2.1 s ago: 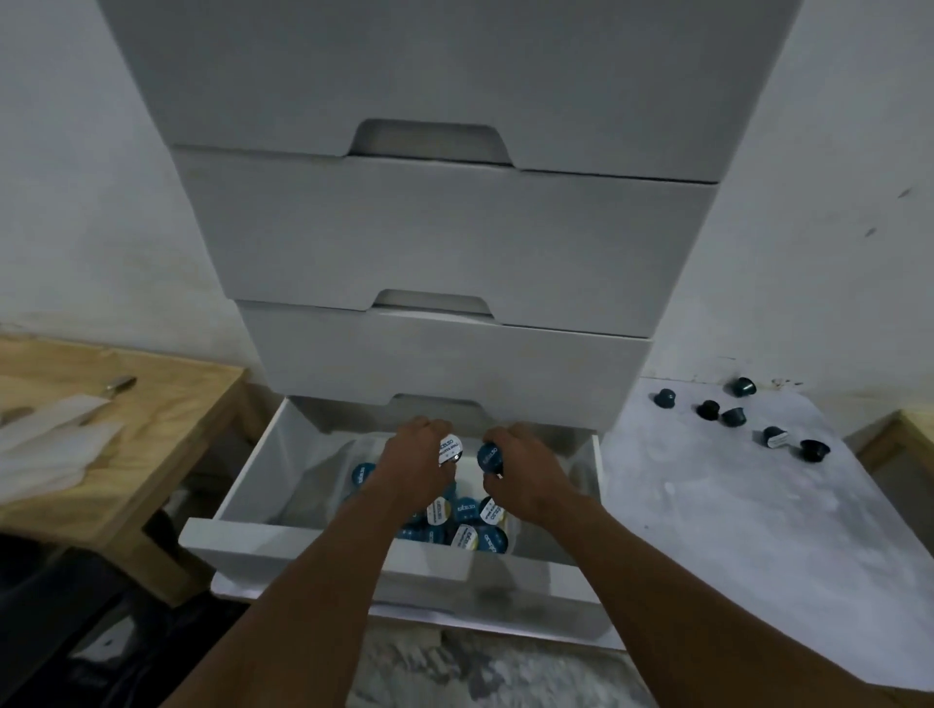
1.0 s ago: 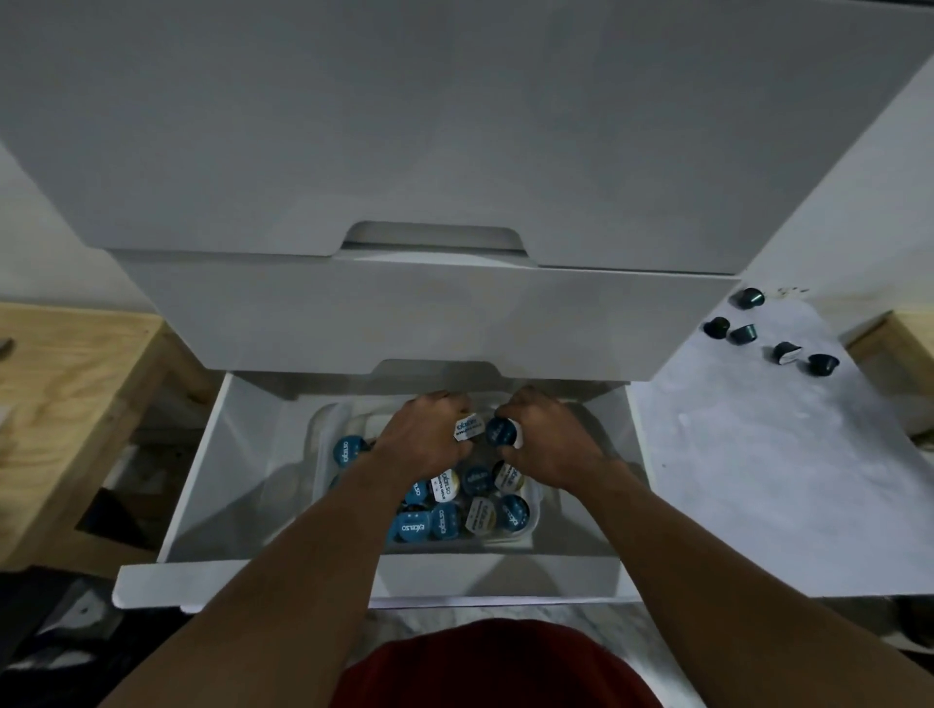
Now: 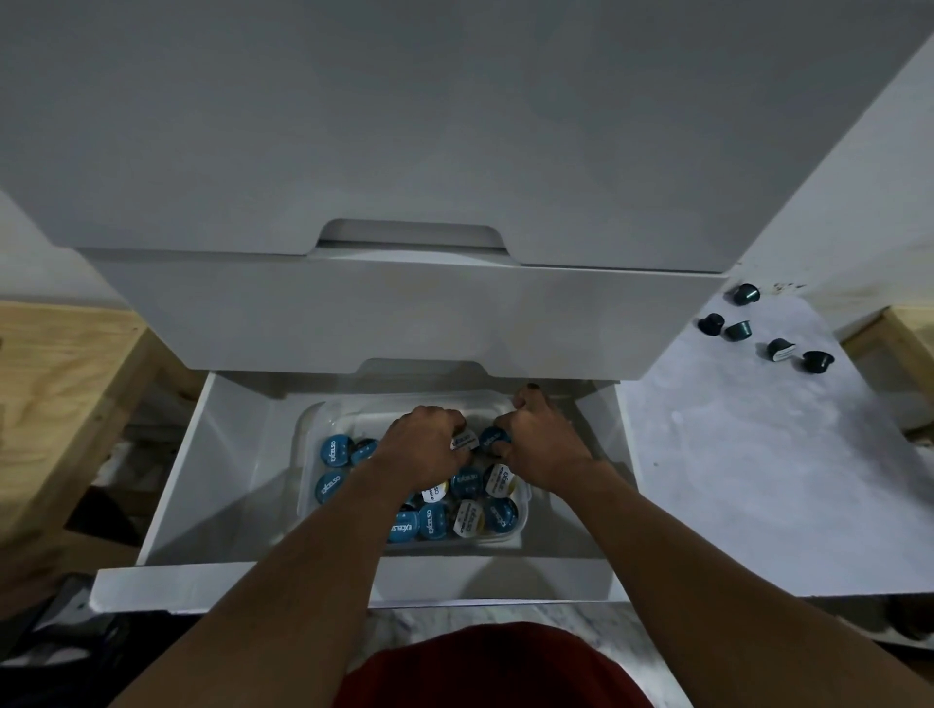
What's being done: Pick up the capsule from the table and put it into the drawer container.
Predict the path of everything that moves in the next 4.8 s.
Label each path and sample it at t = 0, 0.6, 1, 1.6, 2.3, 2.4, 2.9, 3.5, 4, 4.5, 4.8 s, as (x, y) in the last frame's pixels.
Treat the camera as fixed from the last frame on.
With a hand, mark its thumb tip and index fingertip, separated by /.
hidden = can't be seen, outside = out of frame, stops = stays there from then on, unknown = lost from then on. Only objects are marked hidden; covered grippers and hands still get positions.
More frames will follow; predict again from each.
white-lidded teal coffee capsule: (781, 349) (781, 349) (781, 349) (781, 349) (781, 349) (781, 349) (781, 349) (788, 350) (780, 344) (779, 344) (794, 327)
blue-lidded black coffee capsule: (817, 361) (817, 361) (817, 361) (817, 361) (817, 361) (817, 361) (817, 361) (817, 357) (823, 355) (826, 361) (845, 336)
left hand: (467, 447)/(461, 429) (462, 444)/(463, 420) (450, 423)/(442, 398) (655, 469)/(645, 452) outside outside/(933, 353) (816, 360)/(815, 348) (799, 344)/(796, 339) (791, 337)/(789, 324) (796, 346)/(790, 322) (814, 330)/(804, 300)
right hand: (493, 441)/(495, 421) (499, 450)/(499, 428) (517, 433)/(516, 421) (731, 457)/(726, 433) outside outside (868, 365)/(856, 355) (825, 349)/(818, 347) (821, 350)/(823, 342) (827, 357)/(823, 338) (846, 340)/(851, 314)

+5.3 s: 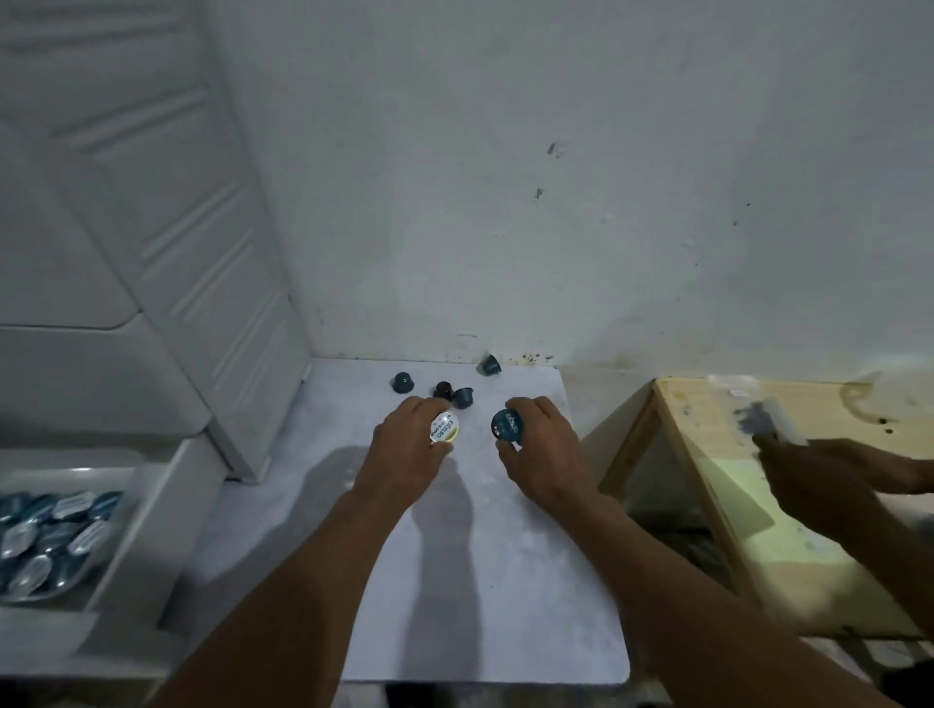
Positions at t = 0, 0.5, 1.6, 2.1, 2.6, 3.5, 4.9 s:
white-lidded teal coffee capsule: (444, 428) (297, 505) outside outside outside outside outside
blue-lidded black coffee capsule: (506, 425) (381, 484) outside outside outside outside outside
left hand: (452, 439)/(447, 398) (304, 520)/(291, 463) outside outside outside outside outside
right hand: (501, 438)/(508, 401) (372, 505)/(375, 454) outside outside outside outside/(9, 464) outside

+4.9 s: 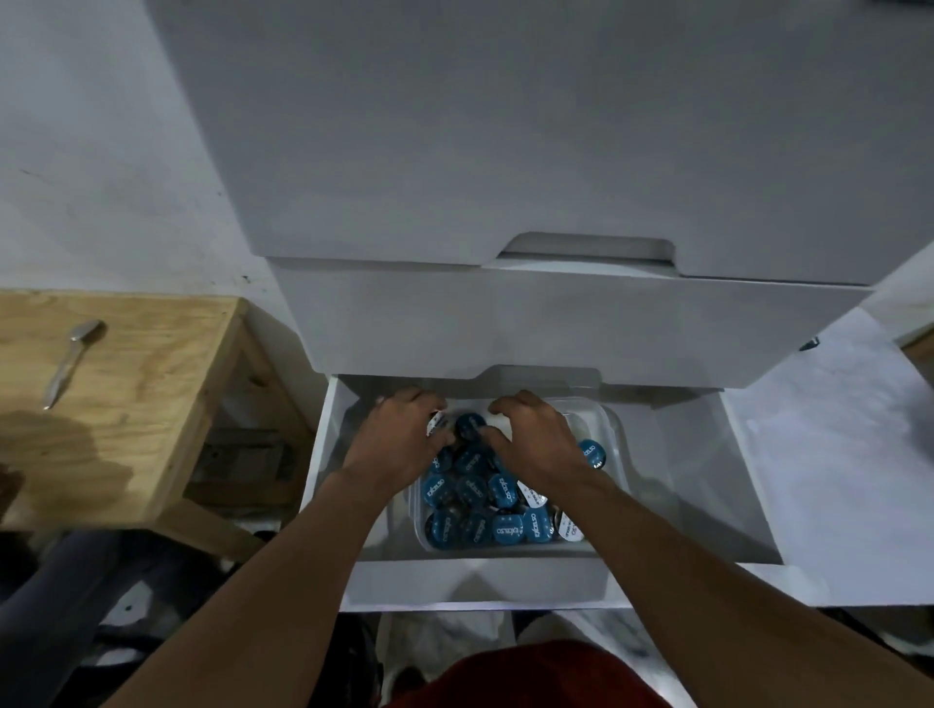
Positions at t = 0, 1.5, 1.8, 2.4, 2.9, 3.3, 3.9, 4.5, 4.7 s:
white-lidded teal coffee capsule: (734, 323) (734, 323) (734, 323) (742, 325) (732, 331) (724, 335) (789, 310) (877, 376) (875, 410)
blue-lidded black coffee capsule: (781, 334) (781, 334) (781, 334) (777, 332) (751, 343) (755, 335) (849, 319) outside outside
left hand: (451, 432)/(445, 404) (923, 410)/(915, 367) (831, 366)/(821, 336) (759, 348)/(764, 326) (733, 337)/(739, 322) (735, 328)/(741, 318) (833, 304)/(819, 290) outside outside
right hand: (486, 423)/(491, 406) outside (919, 358)/(920, 337) (800, 324)/(793, 317) (773, 335)/(764, 322) (777, 325)/(773, 320) (877, 312)/(872, 296) outside outside

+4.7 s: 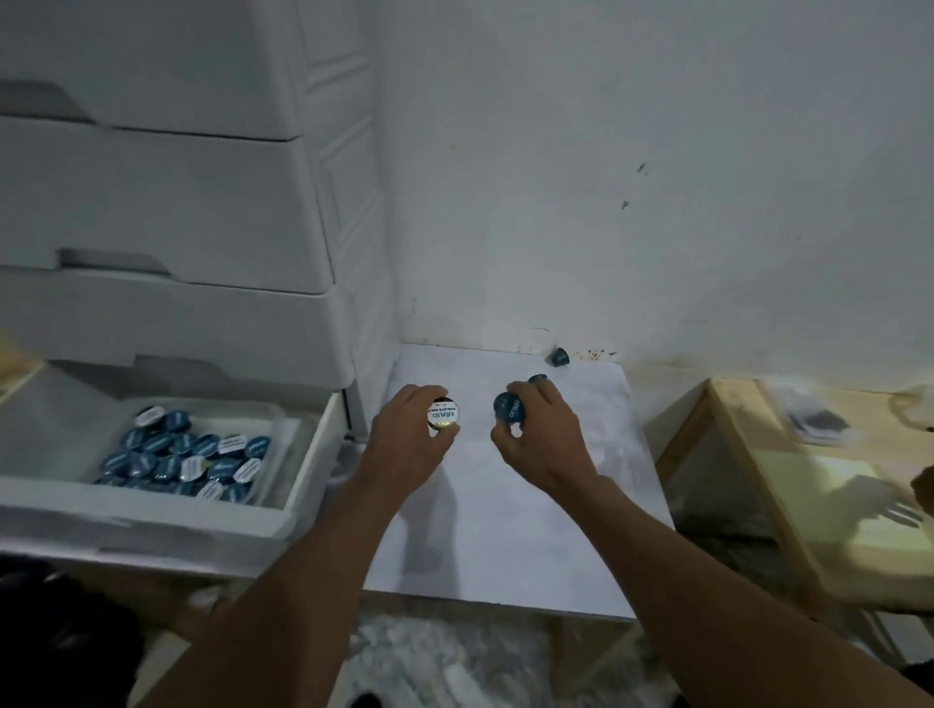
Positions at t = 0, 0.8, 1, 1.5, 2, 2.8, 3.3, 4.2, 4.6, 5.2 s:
white-lidded teal coffee capsule: (442, 413) (135, 431) (131, 428) (159, 419) (188, 413) (198, 418) stops
blue-lidded black coffee capsule: (508, 407) (208, 429) (198, 428) (207, 423) (224, 416) (225, 419) stops
left hand: (456, 427)/(446, 395) (133, 451)/(130, 422) (122, 448)/(126, 411) (151, 421)/(160, 404) (175, 421)/(187, 398) (181, 419)/(194, 399) (184, 415)/(195, 409) (183, 426)/(196, 411) (186, 425)/(192, 408) (154, 411)/(172, 396)
right hand: (498, 422)/(508, 391) (185, 443)/(203, 402) (179, 439)/(189, 405) (195, 431)/(198, 403) (207, 424)/(220, 398) (210, 421)/(223, 408) (217, 420)/(222, 416) (213, 418)/(222, 411) (213, 417)/(221, 411) (216, 418)/(237, 403)

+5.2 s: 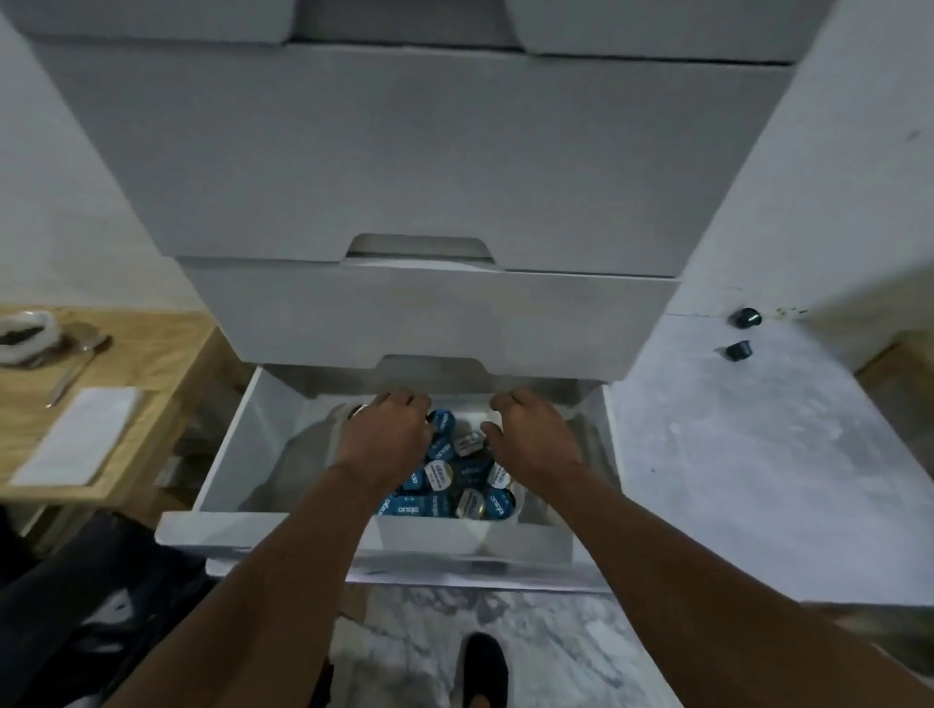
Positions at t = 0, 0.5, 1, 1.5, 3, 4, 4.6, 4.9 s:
white-lidded teal coffee capsule: (738, 350) (738, 350) (738, 350) (738, 350) (731, 340) (792, 328) (736, 438) (558, 456)
white-lidded teal coffee capsule: (747, 317) (747, 317) (747, 317) (747, 317) (749, 319) (837, 331) (792, 427) (630, 438)
left hand: (424, 418)/(426, 397) (657, 440)/(643, 408) (856, 396)/(843, 369) (821, 353)/(808, 335) (736, 341)/(729, 333) (797, 338)/(787, 305) (739, 452)/(727, 407) (557, 472)/(551, 430)
right hand: (487, 421)/(493, 401) (717, 441)/(729, 415) outside (877, 350)/(876, 326) (759, 324)/(748, 318) (835, 337)/(827, 308) (799, 439)/(779, 391) (637, 452)/(618, 414)

